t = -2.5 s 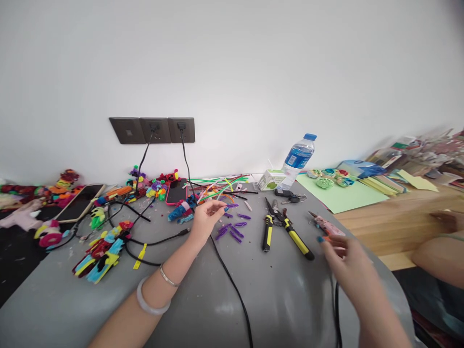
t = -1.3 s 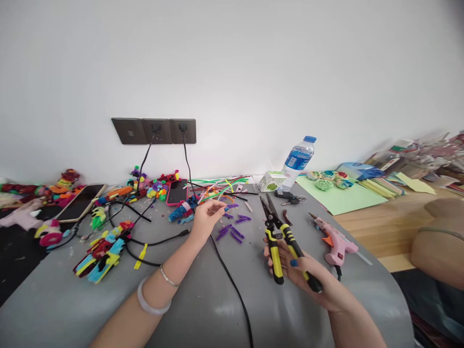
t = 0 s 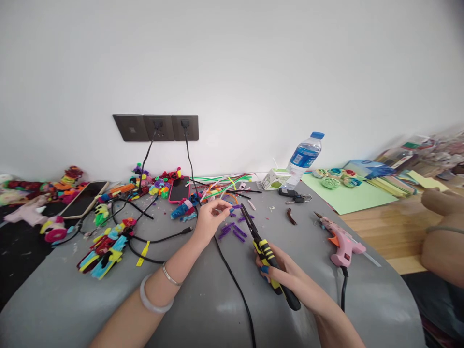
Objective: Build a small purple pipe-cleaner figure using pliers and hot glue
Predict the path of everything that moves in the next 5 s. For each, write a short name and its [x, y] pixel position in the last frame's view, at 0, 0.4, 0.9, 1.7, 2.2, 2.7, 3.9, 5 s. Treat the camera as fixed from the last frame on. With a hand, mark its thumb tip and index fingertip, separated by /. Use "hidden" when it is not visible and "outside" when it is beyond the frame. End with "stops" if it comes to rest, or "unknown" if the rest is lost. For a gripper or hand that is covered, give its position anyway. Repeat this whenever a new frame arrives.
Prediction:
yellow and black pliers: [267, 256] [267, 256] [265, 257] [274, 251] [278, 248] stops
short purple pipe-cleaner piece: [236, 206] [236, 206] [236, 206] [248, 201] [254, 199] stops
left hand: [232, 209]/[232, 209] [231, 209]/[232, 209] [231, 209]/[232, 209] [226, 207]/[230, 206] [222, 210]/[223, 208] [224, 209]/[222, 207] [224, 203]/[219, 206] [225, 214]/[227, 215]
right hand: [264, 270]/[254, 253] [265, 271]/[254, 254] [264, 270]/[257, 259] [270, 261]/[267, 251] [274, 256]/[267, 242] [274, 255]/[270, 247] stops

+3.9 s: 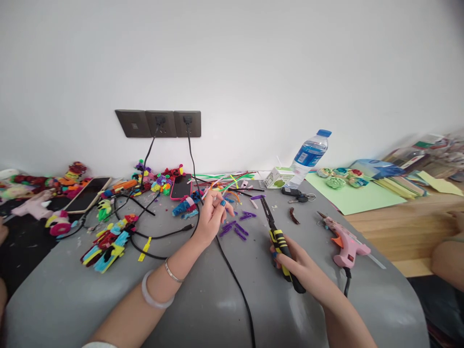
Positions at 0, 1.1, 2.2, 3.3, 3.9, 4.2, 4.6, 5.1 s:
left hand: [225, 201]/[221, 203] [226, 212]/[229, 213] [224, 216]/[222, 214] [226, 213]/[230, 211] [229, 210]/[228, 211] [229, 207]/[228, 209] stops

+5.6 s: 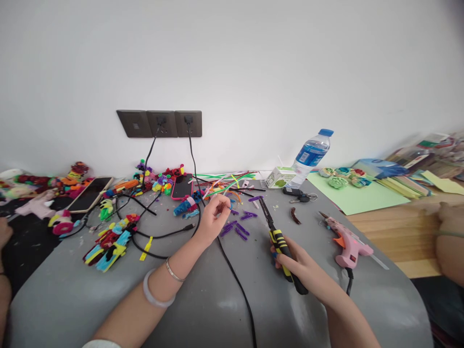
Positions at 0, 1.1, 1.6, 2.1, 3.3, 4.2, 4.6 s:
left hand: [230, 205]/[228, 209] [226, 200]/[230, 207] [226, 204]/[226, 208] [225, 203]/[225, 207] [220, 210]/[216, 203] [225, 214]/[220, 206] [223, 211]/[218, 204]

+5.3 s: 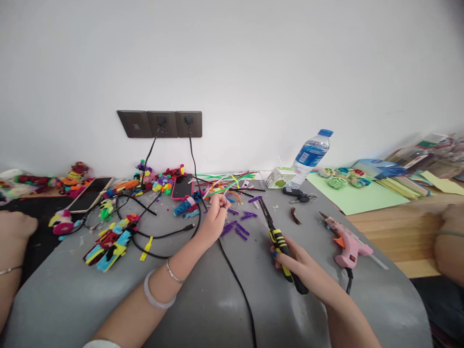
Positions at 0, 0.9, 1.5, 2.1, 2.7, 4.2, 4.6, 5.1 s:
left hand: [226, 209]/[225, 206] [226, 210]/[230, 214] [230, 205]/[234, 217] [227, 207]/[229, 212] [225, 211]/[224, 210] [224, 213]/[222, 213] stops

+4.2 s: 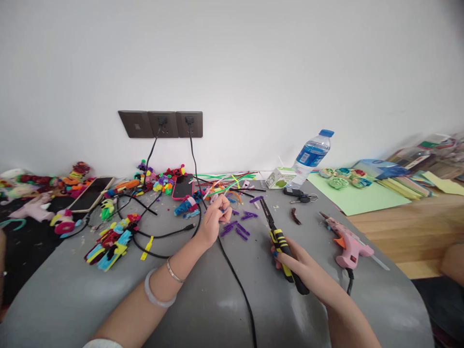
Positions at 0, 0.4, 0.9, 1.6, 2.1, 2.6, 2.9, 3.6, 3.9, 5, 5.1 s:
left hand: [225, 213]/[222, 213] [226, 213]/[222, 212] [224, 211]/[220, 211] [226, 211]/[223, 211] [224, 211]/[221, 208] [225, 211]/[224, 211] [225, 211]/[221, 209] [228, 206]/[222, 208] [230, 205]/[224, 208] [229, 209]/[227, 212] [230, 211]/[227, 212]

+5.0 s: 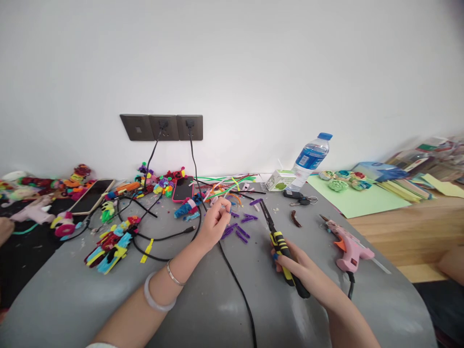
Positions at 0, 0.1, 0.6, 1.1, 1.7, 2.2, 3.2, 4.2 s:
left hand: [229, 211]/[228, 214] [230, 213]/[227, 215] [230, 216]/[228, 216] [231, 213]/[227, 213] [233, 209]/[237, 211] [233, 211]/[233, 213] [232, 218]/[234, 223] [240, 219]/[242, 218]
right hand: [274, 253]/[273, 254] [274, 254]/[272, 254] [274, 255]/[273, 253] [273, 254]/[273, 253] [273, 254]/[272, 253] [273, 253]/[272, 253] [274, 254]/[273, 253] [275, 263]/[271, 254]

